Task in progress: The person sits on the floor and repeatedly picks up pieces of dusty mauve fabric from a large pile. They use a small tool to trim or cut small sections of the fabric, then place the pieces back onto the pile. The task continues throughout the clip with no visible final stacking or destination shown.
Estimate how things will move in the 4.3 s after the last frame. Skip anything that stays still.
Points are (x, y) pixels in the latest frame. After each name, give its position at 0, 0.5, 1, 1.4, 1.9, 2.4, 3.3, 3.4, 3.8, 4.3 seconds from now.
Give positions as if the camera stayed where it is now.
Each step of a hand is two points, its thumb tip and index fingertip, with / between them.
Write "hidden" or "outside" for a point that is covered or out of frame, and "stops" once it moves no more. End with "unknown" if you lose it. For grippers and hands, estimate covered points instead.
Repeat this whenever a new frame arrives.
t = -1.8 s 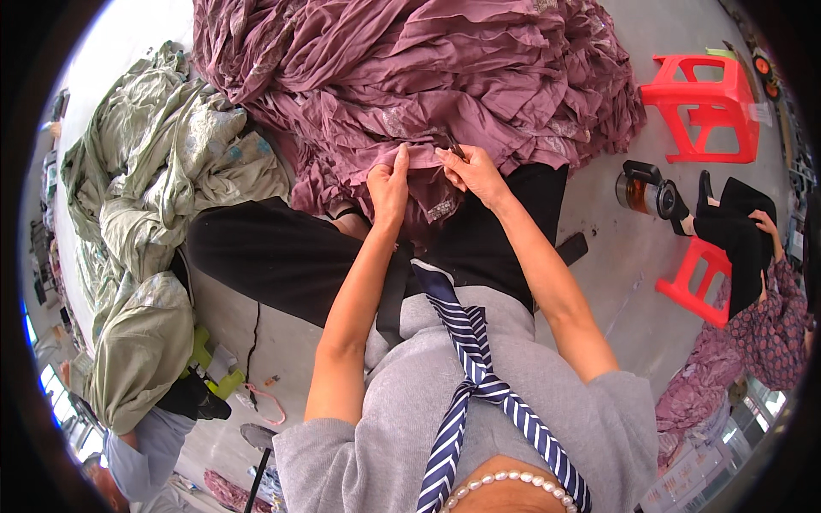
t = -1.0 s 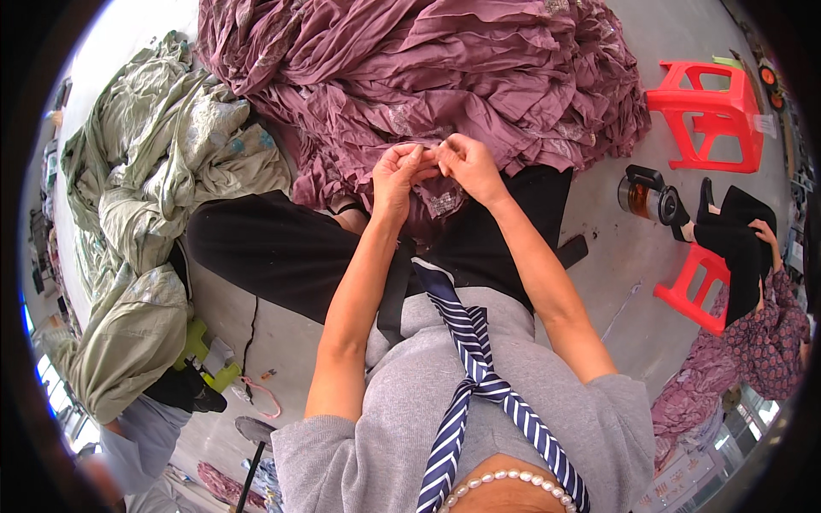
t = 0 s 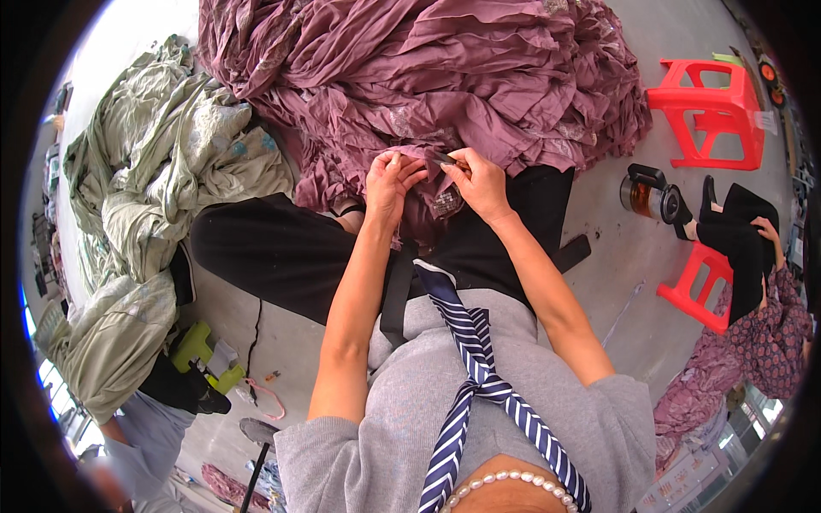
small thread snips: (450, 162) (449, 160) (448, 162) (459, 151) (495, 158) hidden hidden hidden hidden hidden
mauve embroidered fabric piece: (423, 176) (421, 177) (422, 179) (426, 178) (417, 167) (412, 165) (389, 160) (384, 159) (393, 168) (384, 169)
left hand: (395, 155)/(399, 152) (398, 156)/(400, 153) (398, 156)/(401, 154) (400, 155)/(403, 154) (362, 154)/(349, 157) (375, 145)/(342, 145) (365, 159)/(366, 157) (352, 157)/(356, 154) (362, 165)/(331, 163) (360, 158)/(331, 171)
right hand: (445, 167)/(455, 159) (439, 162)/(449, 155) (438, 165)/(448, 156) (447, 150)/(455, 141) (481, 151)/(480, 152) (454, 183)/(455, 181) (417, 193)/(418, 189) (397, 200)/(395, 195) (420, 203)/(419, 198) (412, 206)/(428, 202)

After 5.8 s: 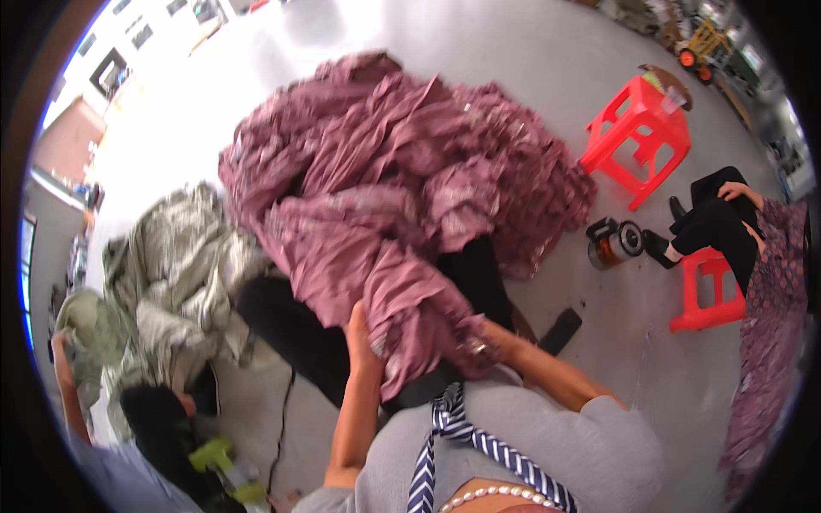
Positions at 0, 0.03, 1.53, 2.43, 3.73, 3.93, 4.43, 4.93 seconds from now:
small thread snips: hidden hidden (493, 311) (523, 281) (526, 252) (527, 250) (522, 245) (526, 255)
mauve embroidered fabric piece: (398, 295) (397, 300) (452, 249) (472, 253) (475, 264) (475, 261) (476, 259) (471, 267)
left hand: (358, 312)/(374, 302) (364, 308)/(380, 300) (420, 275)/(418, 271) (482, 271)/(484, 272) (478, 228)/(491, 227) (481, 228)/(494, 228) (487, 228)/(496, 233) (470, 227)/(485, 226)
right hand: (453, 339)/(440, 329) (461, 340)/(450, 330) (480, 313)/(492, 301) (510, 282)/(510, 279) (516, 254)/(528, 246) (516, 251)/(530, 245) (507, 241)/(520, 237) (517, 257)/(530, 248)

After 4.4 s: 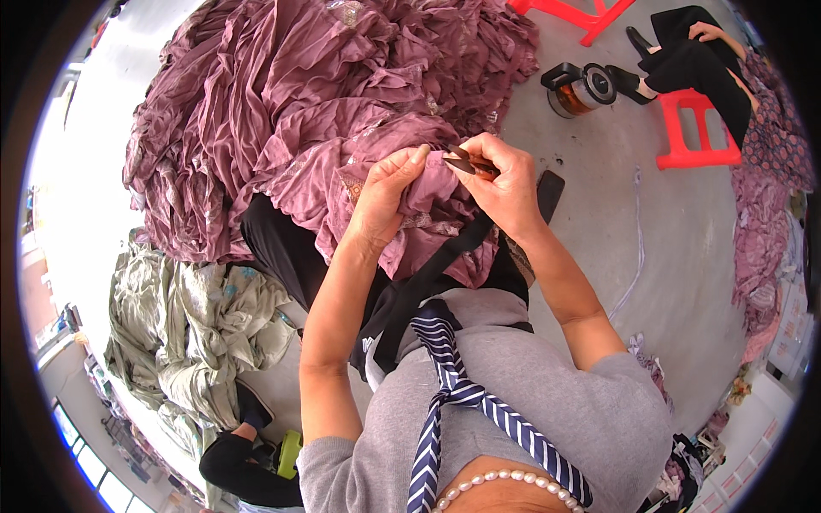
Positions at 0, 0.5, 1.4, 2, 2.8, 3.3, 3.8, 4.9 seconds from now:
small thread snips: (471, 163) (480, 173) (471, 164) (478, 178) (469, 170) (470, 172) (486, 157) (476, 158)
left hand: (415, 154)/(429, 155) (395, 153)/(413, 141) (411, 149)/(425, 156) (405, 149)/(420, 159) (414, 151)/(427, 166) (414, 156)/(430, 169) (413, 158)/(429, 171) (410, 193)/(413, 183)
right hand: (448, 165)/(464, 151) (468, 179)/(482, 160) (460, 177)/(477, 156) (467, 186)/(482, 165) (462, 180)/(475, 160) (462, 187)/(478, 167) (460, 162)/(464, 145) (443, 165)/(464, 171)

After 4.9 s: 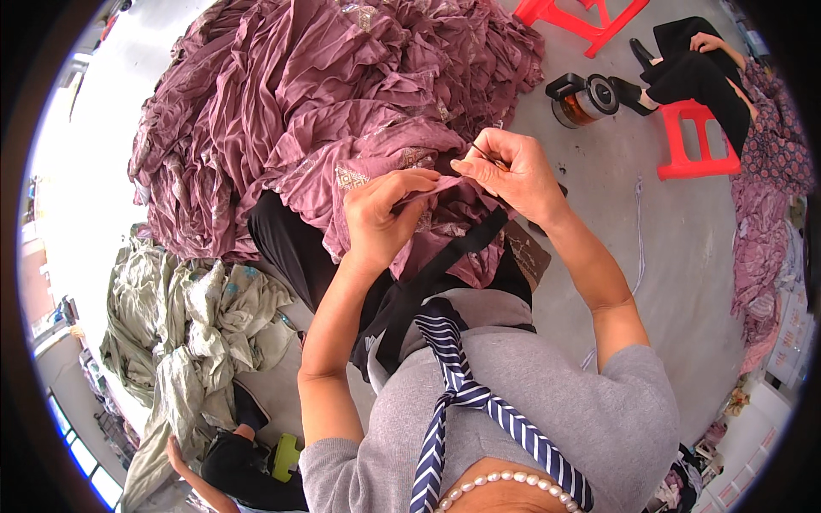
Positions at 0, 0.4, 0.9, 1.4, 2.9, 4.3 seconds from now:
small thread snips: (488, 158) (471, 140) (475, 180) (473, 181) (539, 117) (507, 185)
mauve embroidered fabric piece: (423, 195) (423, 196) (419, 197) (420, 197) (409, 182) (402, 199)
left hand: (422, 191)/(426, 180) (430, 192)/(417, 188) (424, 186)/(403, 187) (430, 189)/(414, 188) (338, 196)/(321, 184) (305, 166)/(306, 156)
right hand: (457, 163)/(476, 170) (446, 154)/(460, 164) (470, 187)/(478, 177) (460, 190)/(474, 177) (527, 119)/(529, 113) (502, 178)/(490, 173)

